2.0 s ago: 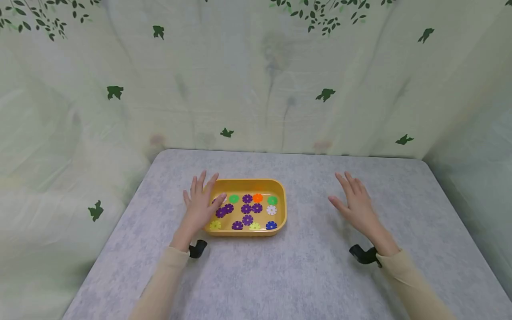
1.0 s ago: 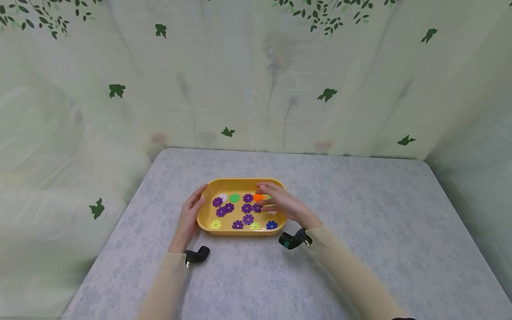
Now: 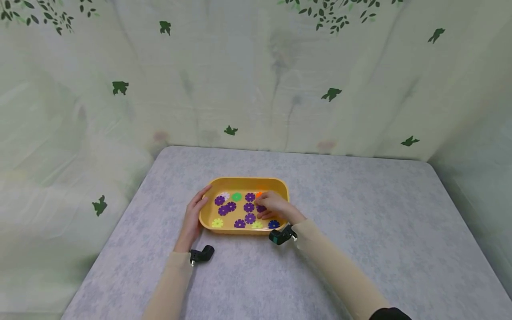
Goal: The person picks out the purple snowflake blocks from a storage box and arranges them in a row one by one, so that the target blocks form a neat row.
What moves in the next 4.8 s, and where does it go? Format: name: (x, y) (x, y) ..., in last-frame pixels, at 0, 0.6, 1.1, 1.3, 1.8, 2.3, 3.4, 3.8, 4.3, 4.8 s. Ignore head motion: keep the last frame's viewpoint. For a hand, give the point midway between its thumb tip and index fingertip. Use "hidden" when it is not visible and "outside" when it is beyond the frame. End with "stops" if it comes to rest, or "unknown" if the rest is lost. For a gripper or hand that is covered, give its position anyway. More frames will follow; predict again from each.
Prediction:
purple snowflake block: (261, 208) (256, 204) (279, 196) (294, 196) (306, 209) stops
right hand: (249, 202) (247, 203) (273, 191) (288, 192) (301, 204) (299, 200) (239, 193) (237, 199) (240, 207) (243, 205)

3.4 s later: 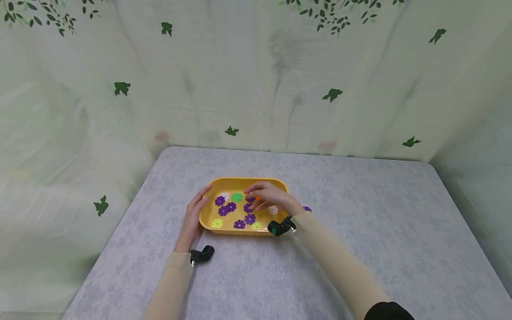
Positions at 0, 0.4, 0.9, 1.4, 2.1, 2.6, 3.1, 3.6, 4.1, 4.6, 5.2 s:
purple snowflake block: (249, 208) (249, 208) (252, 210) (250, 208) (283, 194) (316, 210) (320, 214) stops
right hand: (240, 194) (238, 199) (241, 208) (244, 206) (276, 191) (311, 205) (314, 207) (279, 189) (247, 190) (244, 194) (248, 204)

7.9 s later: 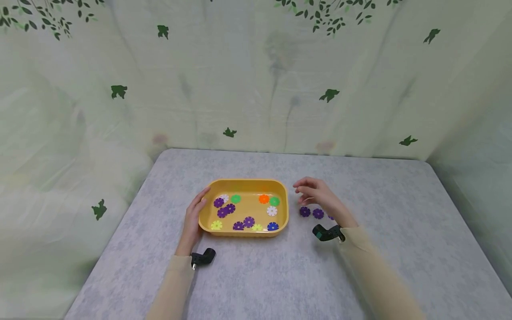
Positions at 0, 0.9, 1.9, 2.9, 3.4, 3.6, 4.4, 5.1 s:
purple snowflake block: (249, 222) (249, 222) (251, 224) (265, 199) (314, 198) (330, 204) (347, 215) (347, 216)
right hand: (289, 187) (237, 212) (239, 220) (258, 195) (307, 194) (323, 199) (339, 207) (265, 192)

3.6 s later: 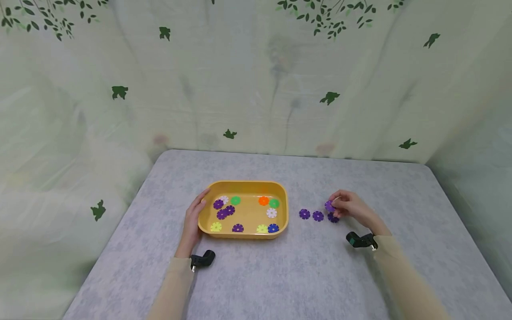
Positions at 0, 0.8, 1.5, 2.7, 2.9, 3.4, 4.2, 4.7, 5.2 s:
purple snowflake block: (330, 206) (347, 218) stops
purple snowflake block: (238, 228) (238, 228) (238, 228) (238, 228) (240, 226) (243, 221) (269, 196) (326, 199) (357, 214)
right hand: (323, 202) (339, 210) (265, 194) (225, 224) (229, 222) (233, 221) (260, 193) (318, 194) (349, 209)

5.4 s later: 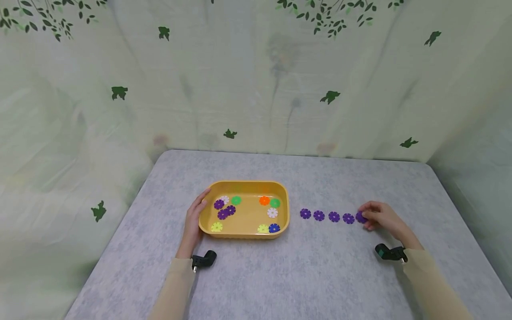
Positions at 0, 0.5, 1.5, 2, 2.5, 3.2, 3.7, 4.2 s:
purple snowflake block: (231, 210) (231, 210) (231, 210) (231, 210) (230, 212) (236, 212) (251, 197) (301, 191)
right hand: (353, 211) (348, 206) (238, 194) (221, 205) (221, 209) (229, 210) (241, 193) (291, 187)

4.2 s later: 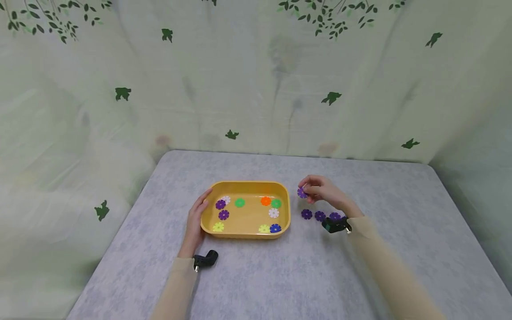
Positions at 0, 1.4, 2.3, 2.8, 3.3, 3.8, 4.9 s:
purple snowflake block: (302, 192) (378, 223) stops
purple snowflake block: (223, 215) (223, 215) (223, 215) (223, 215) (223, 215) (231, 216) (263, 194)
right hand: (293, 188) (368, 212) (259, 188) (223, 201) (216, 212) (221, 216) (254, 190)

